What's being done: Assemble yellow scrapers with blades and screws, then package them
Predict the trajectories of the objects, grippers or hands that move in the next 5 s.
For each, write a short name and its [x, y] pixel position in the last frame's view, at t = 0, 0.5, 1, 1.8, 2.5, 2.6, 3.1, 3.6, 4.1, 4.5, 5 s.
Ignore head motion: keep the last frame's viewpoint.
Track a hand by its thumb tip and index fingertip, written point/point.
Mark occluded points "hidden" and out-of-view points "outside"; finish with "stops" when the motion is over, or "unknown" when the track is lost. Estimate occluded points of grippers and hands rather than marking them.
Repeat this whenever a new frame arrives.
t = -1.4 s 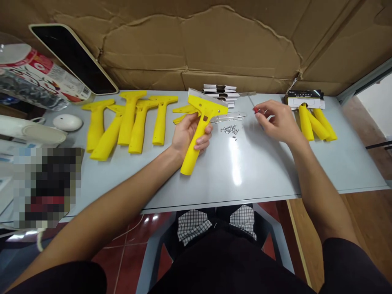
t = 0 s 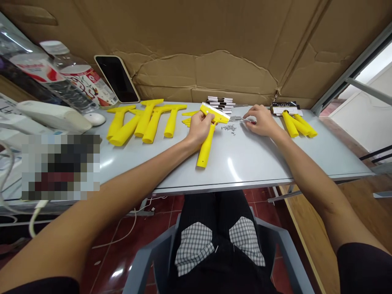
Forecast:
yellow scraper with blade: [209, 135] [210, 136] [213, 141] [215, 143] [214, 139] [213, 138] [213, 139] [211, 137] [209, 136] [210, 130] [214, 137]
left hand: [215, 115]/[213, 118] [215, 117]/[214, 119] [221, 123]/[220, 122] [224, 124]/[224, 123] [223, 120]/[222, 118] [223, 118]/[220, 115] [223, 131]/[229, 120] [222, 132]/[228, 122] [221, 129]/[226, 122] [223, 119]/[221, 115] [228, 128]/[226, 123]
right hand: [247, 123]/[243, 121] [235, 135]/[233, 137] [231, 123]/[230, 125] [228, 130]/[231, 121] [231, 125]/[233, 116] [232, 124]/[234, 115] [231, 121]/[237, 116] [234, 118]/[236, 117] [234, 117]/[236, 113] [232, 140]/[231, 140] [239, 124]/[238, 126]

